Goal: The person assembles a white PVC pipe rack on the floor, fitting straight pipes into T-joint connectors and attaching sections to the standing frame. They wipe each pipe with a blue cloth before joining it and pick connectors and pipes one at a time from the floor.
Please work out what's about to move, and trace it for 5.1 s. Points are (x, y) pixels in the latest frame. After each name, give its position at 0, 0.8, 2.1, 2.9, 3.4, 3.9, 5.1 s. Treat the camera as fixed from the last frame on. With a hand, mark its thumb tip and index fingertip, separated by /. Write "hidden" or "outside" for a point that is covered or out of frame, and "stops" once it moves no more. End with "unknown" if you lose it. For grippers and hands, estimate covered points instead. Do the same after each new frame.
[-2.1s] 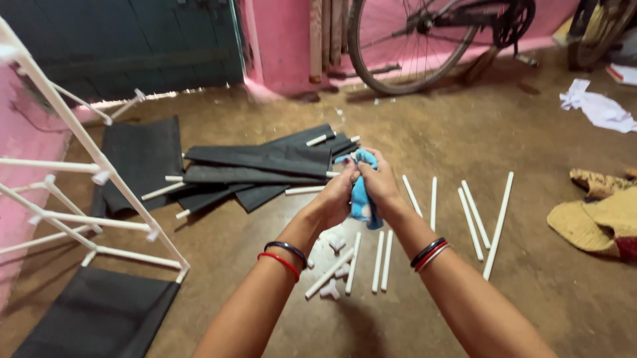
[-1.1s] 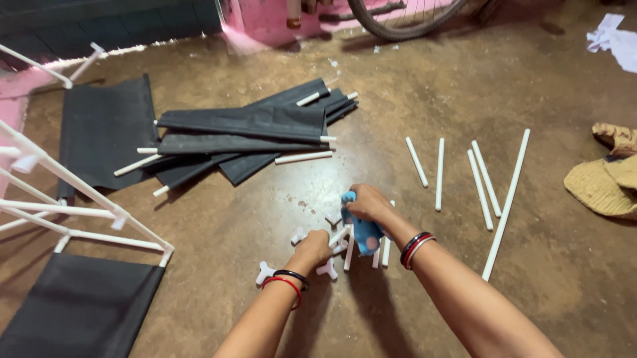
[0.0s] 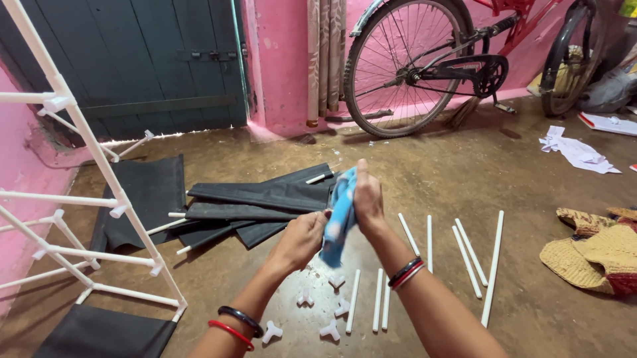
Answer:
blue polka-dot cloth: (339, 217) (339, 189) (300, 251) (292, 227) (301, 214) (343, 219) (352, 234)
short white PVC pipe: (331, 207) (344, 181) (264, 208) (276, 232) (294, 251) (325, 201) (260, 211)
left hand: (327, 212)/(326, 229) (336, 198)/(335, 200) (253, 179)/(255, 181) (266, 182)/(291, 179) (275, 185)/(300, 193) (312, 202)/(316, 207) (238, 166)/(254, 179)
right hand: (363, 159)/(342, 179) (361, 157)/(336, 165) (269, 225)/(271, 229) (275, 190)/(279, 170) (290, 193)/(295, 183) (374, 168)/(355, 184) (272, 211)/(295, 228)

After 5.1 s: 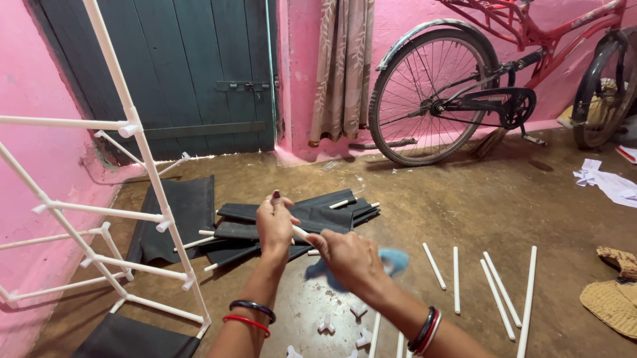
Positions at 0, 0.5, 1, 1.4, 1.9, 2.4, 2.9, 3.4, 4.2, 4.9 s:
blue polka-dot cloth: (383, 263) (375, 271) (344, 275) (194, 345) outside outside hidden hidden outside outside
short white PVC pipe: (304, 236) (309, 238) (264, 242) (85, 296) outside hidden hidden hidden hidden hidden
left hand: (276, 192)/(290, 205) (295, 202)/(308, 213) (213, 182)/(235, 194) (48, 199)/(60, 205) outside unknown
right hand: (308, 236)/(327, 254) (309, 241)/(313, 252) (283, 261)/(304, 258) (131, 310)/(141, 294) outside unknown

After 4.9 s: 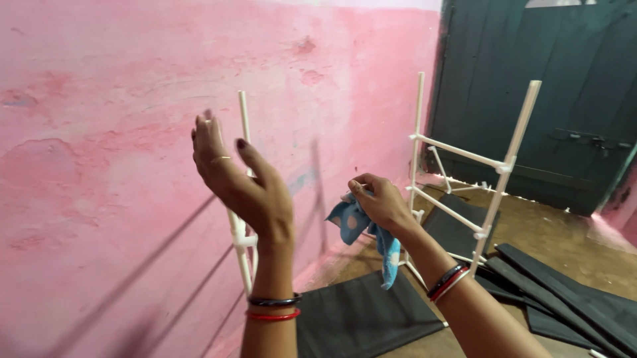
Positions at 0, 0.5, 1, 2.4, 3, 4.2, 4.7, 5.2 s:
blue polka-dot cloth: (364, 227) (545, 276) outside outside outside outside outside outside
left hand: (242, 147)/(211, 120) (541, 210)/(512, 201) outside outside outside outside outside outside
right hand: (349, 182)/(351, 184) (563, 203)/(540, 210) outside outside outside outside outside outside

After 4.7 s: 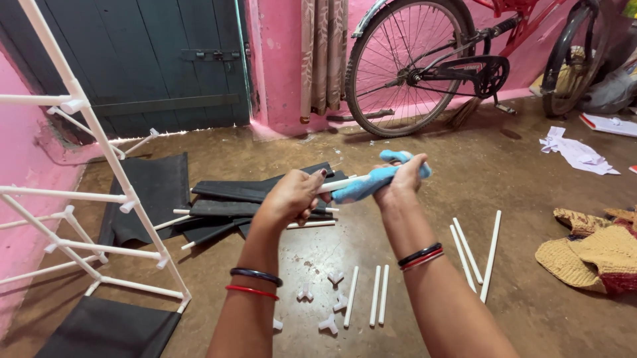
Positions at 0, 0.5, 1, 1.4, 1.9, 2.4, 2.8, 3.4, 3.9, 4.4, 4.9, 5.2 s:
blue polka-dot cloth: (376, 179) (340, 211) (317, 250) (305, 245) (268, 265) (215, 224) (243, 285) (252, 260) (297, 242) (408, 322) (364, 303) (336, 305)
short white PVC pipe: (343, 184) (369, 150) (256, 185) (196, 213) (195, 203) (167, 224) (136, 223) (149, 182) (231, 189) (366, 276) (354, 296) (345, 311)
white plastic pipe connector: (305, 293) (305, 293) (305, 293) (305, 293) (305, 293) (305, 293) (305, 293) (305, 293) (305, 293) (305, 293) (291, 283) (299, 293)
left hand: (323, 171)/(323, 199) (313, 173)/(299, 178) (244, 151)/(250, 155) (158, 173)/(167, 171) (191, 159)/(214, 165) (138, 170)/(168, 178) (116, 163)/(142, 173) (164, 149)/(187, 161) (259, 186)/(258, 181) (326, 245)/(328, 242) (298, 288)/(300, 282) (302, 295)/(302, 294)
right hand: (424, 156)/(398, 158) (337, 179)/(335, 182) (289, 204)/(302, 221) (283, 232)/(296, 231) (228, 211)/(238, 220) (207, 235)/(227, 237) (202, 221)/(210, 259) (225, 202)/(235, 233) (271, 233)/(277, 219) (382, 302)/(389, 305) (345, 257)/(357, 269) (322, 261)/(327, 271)

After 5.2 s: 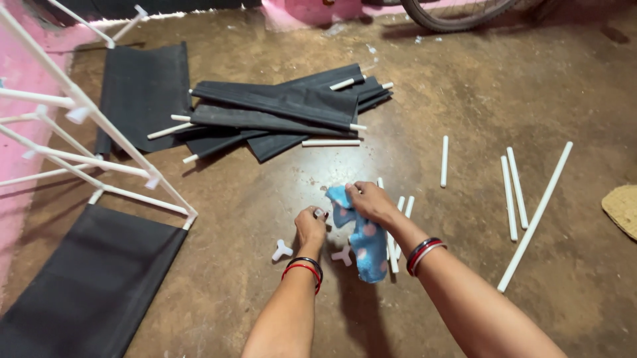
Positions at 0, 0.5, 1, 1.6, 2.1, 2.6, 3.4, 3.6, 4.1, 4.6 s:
blue polka-dot cloth: (360, 234) (348, 133) (346, 182) (265, 169) (97, 119) outside hidden hidden hidden hidden
white plastic pipe connector: (318, 213) (345, 128) (325, 96) (158, 112) outside hidden hidden hidden hidden hidden
left hand: (322, 214)/(322, 213) (333, 125)/(339, 118) (328, 62)/(350, 59) (190, 32)/(234, 48) (102, 24)/(197, 23) unknown
right hand: (349, 184)/(353, 195) (347, 153)/(354, 129) (344, 94)/(325, 107) (255, 99)/(263, 119) (92, 132)/(112, 57) unknown

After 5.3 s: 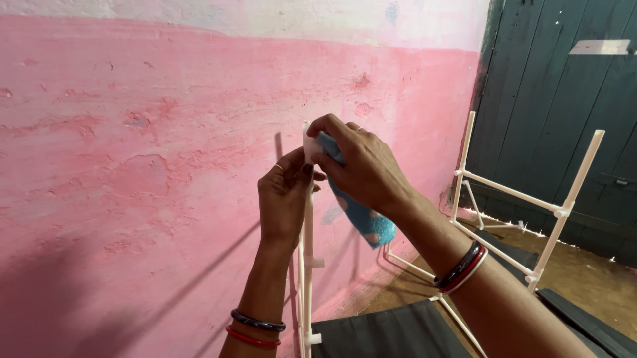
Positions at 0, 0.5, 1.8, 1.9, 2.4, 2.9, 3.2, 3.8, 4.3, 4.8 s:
blue polka-dot cloth: (360, 204) (351, 210) (360, 229) (353, 230) (357, 229) (348, 223) (344, 223) (345, 226) (346, 230) (353, 252)
left hand: (313, 163)/(315, 145) (306, 170)/(301, 135) (311, 141)/(315, 152) (313, 143)/(317, 152) (285, 137)/(316, 147) (294, 144)/(309, 165) (291, 144)/(311, 157) (308, 142)/(324, 155) (308, 135)/(319, 167) (311, 128)/(322, 154)
right hand: (315, 153)/(315, 131) (316, 157)/(316, 142) (326, 171)/(323, 146) (325, 174)/(324, 150) (331, 176)/(340, 138) (331, 158)/(325, 141) (332, 163)/(322, 140) (336, 164)/(330, 144) (336, 166)/(329, 147) (330, 183)/(336, 147)

